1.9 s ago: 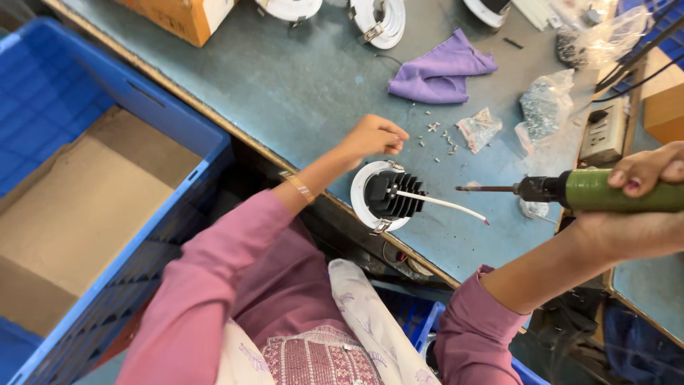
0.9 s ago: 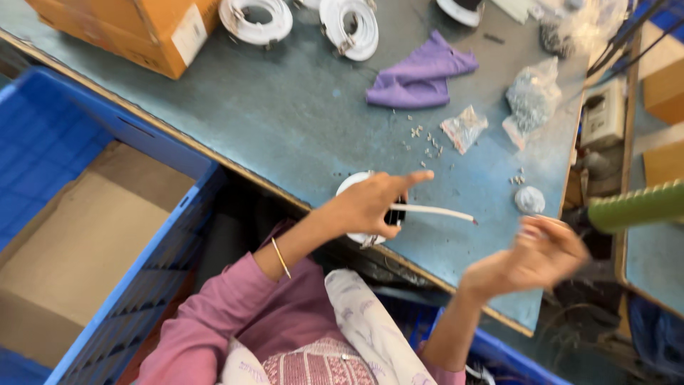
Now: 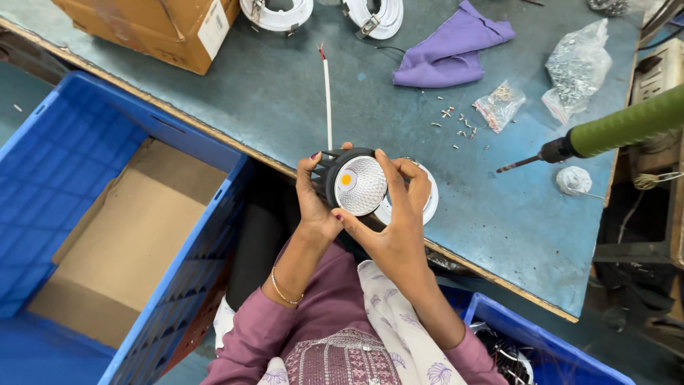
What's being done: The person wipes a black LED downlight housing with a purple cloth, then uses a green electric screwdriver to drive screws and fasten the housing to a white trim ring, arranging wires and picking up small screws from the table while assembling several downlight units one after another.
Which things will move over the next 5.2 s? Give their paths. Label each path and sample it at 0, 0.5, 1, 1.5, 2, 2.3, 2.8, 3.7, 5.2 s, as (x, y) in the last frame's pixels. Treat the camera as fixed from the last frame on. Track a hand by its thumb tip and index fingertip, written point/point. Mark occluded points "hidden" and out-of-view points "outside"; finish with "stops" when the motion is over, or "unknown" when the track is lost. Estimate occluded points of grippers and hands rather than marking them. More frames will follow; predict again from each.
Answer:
green electric screwdriver: (615, 128) (615, 128) (615, 128) (615, 128) (615, 128) (615, 128) (615, 128) hidden (635, 187)
black finned LED housing with white wire: (349, 181) (338, 181) (342, 179) (354, 185) (313, 161) (255, 174) (235, 173) (280, 204) (423, 202)
white trim ring with spring clips: (407, 194) (407, 194) (407, 194) (407, 194) (407, 194) (407, 194) (394, 186) (318, 94) (318, 94)
silver faceted reflector cup: (360, 185) (356, 184) (362, 175) (376, 184) (374, 103) (361, 88) (373, 94) stops
small white plastic LED holder: hidden hidden hidden hidden (308, 164) (251, 175) (232, 178) (270, 199) (417, 204)
left hand: (315, 154)/(350, 146) (303, 155)/(338, 152) (314, 165)/(334, 162) (323, 167)/(350, 164) (272, 154)/(294, 143) (210, 168)/(239, 150) (190, 175)/(217, 153) (226, 184)/(279, 165) (423, 232)/(425, 174)
right hand: (337, 217)/(382, 156) (332, 209)/(366, 157) (336, 187)/(367, 158) (346, 198)/(376, 155) (350, 113)/(383, 92) (338, 94)/(373, 70) (355, 209)/(377, 185) (292, 156)/(289, 140) outside

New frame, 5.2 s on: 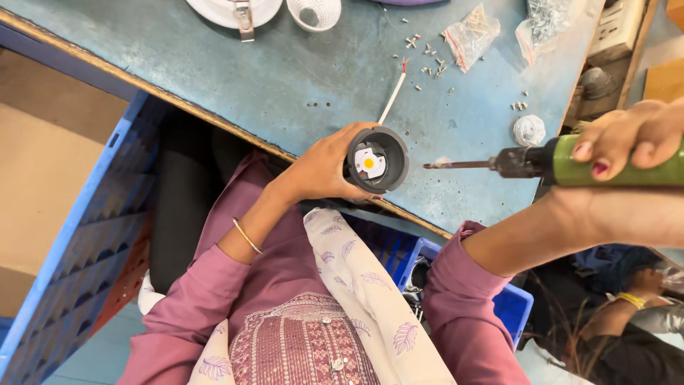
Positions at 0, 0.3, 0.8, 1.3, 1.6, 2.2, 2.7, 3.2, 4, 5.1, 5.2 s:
green electric screwdriver: (604, 160) (572, 145) (543, 120) (518, 115) (523, 116) (542, 120) (568, 130) (583, 149) (576, 135) (574, 141) (577, 143)
left hand: (376, 198)/(381, 128) (377, 196)/(383, 128) (374, 191)/(381, 125) (374, 190)/(380, 121) (372, 189)/(379, 121) (377, 195)/(383, 117) (376, 162)/(386, 150) (382, 85)/(384, 79) (384, 200)/(391, 124) (371, 198)/(383, 128) (372, 198)/(384, 130)
right hand: outside/(661, 138) outside/(590, 131) (676, 197)/(551, 113) (587, 150)/(555, 113) (576, 118)/(552, 109) (651, 133)/(595, 105) outside/(609, 151) outside/(627, 139) (604, 146)/(579, 110) (542, 141)/(544, 121) (545, 138)/(545, 116)

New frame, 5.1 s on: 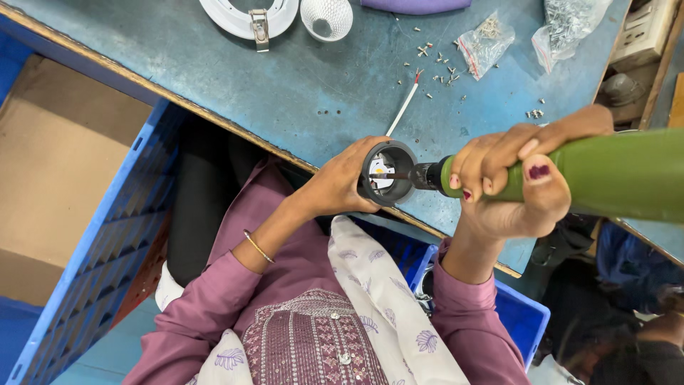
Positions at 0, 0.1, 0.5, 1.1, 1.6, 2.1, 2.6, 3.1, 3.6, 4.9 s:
green electric screwdriver: (556, 176) (558, 173) (581, 170) (620, 171) (633, 208) (644, 121) stops
small white plastic LED holder: (381, 172) (379, 174) (379, 176) (380, 176) (380, 176) hidden hidden hidden (386, 184) (344, 114)
left hand: (377, 208)/(389, 140) (377, 208)/(390, 142) (385, 211)/(389, 128) (386, 133)/(390, 124) (401, 146)/(404, 135) (386, 179)/(389, 166) (378, 181)/(381, 167) (375, 180)/(379, 171) (371, 183)/(377, 169) (333, 124)/(345, 104)
right hand: (542, 163)/(544, 142) (544, 161)/(546, 138) (648, 182)/(606, 141) outside outside/(668, 188) (660, 244)/(651, 229) (409, 195)/(423, 175) (398, 185)/(407, 162) (401, 183)/(405, 162) (408, 180)/(406, 162)

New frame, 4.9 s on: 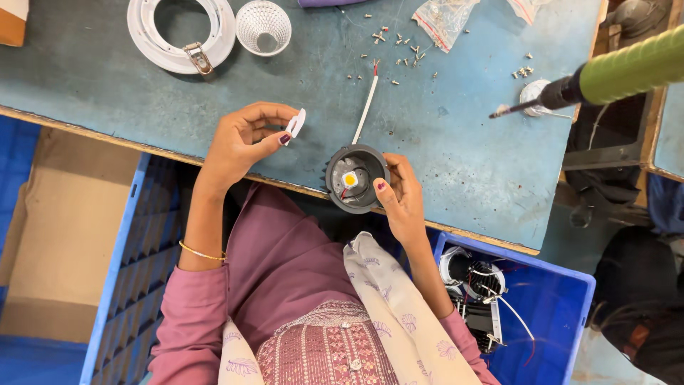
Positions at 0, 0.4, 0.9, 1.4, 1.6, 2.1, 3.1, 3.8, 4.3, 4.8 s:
black finned LED housing with white wire: (357, 179) (358, 177) (357, 177) (358, 178) (358, 177) (360, 175) (319, 168) outside outside outside
small white plastic LED holder: (295, 125) (295, 105) (294, 83) (294, 83) (292, 82) (307, 82) (296, 86) stops
left hand: (285, 139)/(294, 115) (283, 106)/(296, 113) (280, 71)/(289, 108) (291, 110)/(273, 79) (302, 112)/(276, 63) (304, 89)/(291, 90) (212, 101)/(217, 100) (188, 82)/(189, 79) (221, 74)/(219, 73) (228, 80)/(226, 77)
right hand: (378, 181)/(377, 159) (380, 178)/(378, 157) (378, 180)/(376, 160) (376, 180)/(374, 160) (377, 179)/(375, 160) (379, 176)/(375, 158) (304, 194)/(340, 133) outside outside outside

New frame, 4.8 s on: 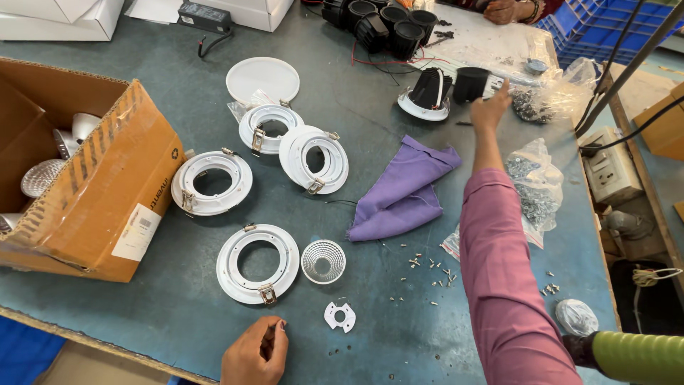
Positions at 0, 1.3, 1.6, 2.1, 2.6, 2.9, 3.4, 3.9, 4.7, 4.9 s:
green electric screwdriver: (636, 355) (636, 355) (636, 355) (636, 355) (636, 355) (636, 355) outside outside outside outside
small white plastic LED holder: (340, 317) (340, 317) (340, 317) (367, 317) (383, 277) stops
black downlight with attached white trim: (426, 95) hidden outside outside outside outside outside outside outside outside
left hand: (281, 327)/(279, 324) outside outside outside/(358, 362) (419, 352)/(391, 302) outside outside outside outside outside

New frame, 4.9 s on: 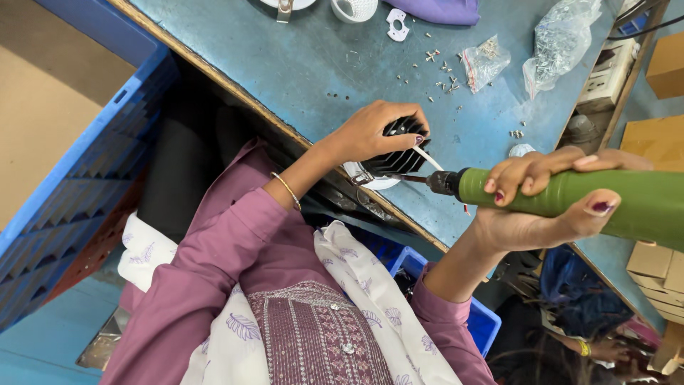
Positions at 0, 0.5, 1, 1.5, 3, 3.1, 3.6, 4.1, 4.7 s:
green electric screwdriver: (572, 197) (591, 208) (613, 206) (653, 207) (602, 210) (601, 212) (578, 202) (577, 205) (565, 226)
left hand: (418, 142)/(419, 132) (414, 133)/(418, 128) (411, 131)/(417, 127) (408, 128)/(414, 125) (401, 132)/(410, 129) stops
right hand: (603, 202)/(580, 170) (548, 180)/(554, 173) (544, 163)/(563, 160) (530, 162)/(554, 156) (518, 154)/(545, 150) (516, 155)/(542, 151) (514, 159)/(535, 156) (517, 160)/(536, 158) (508, 160)/(534, 159)

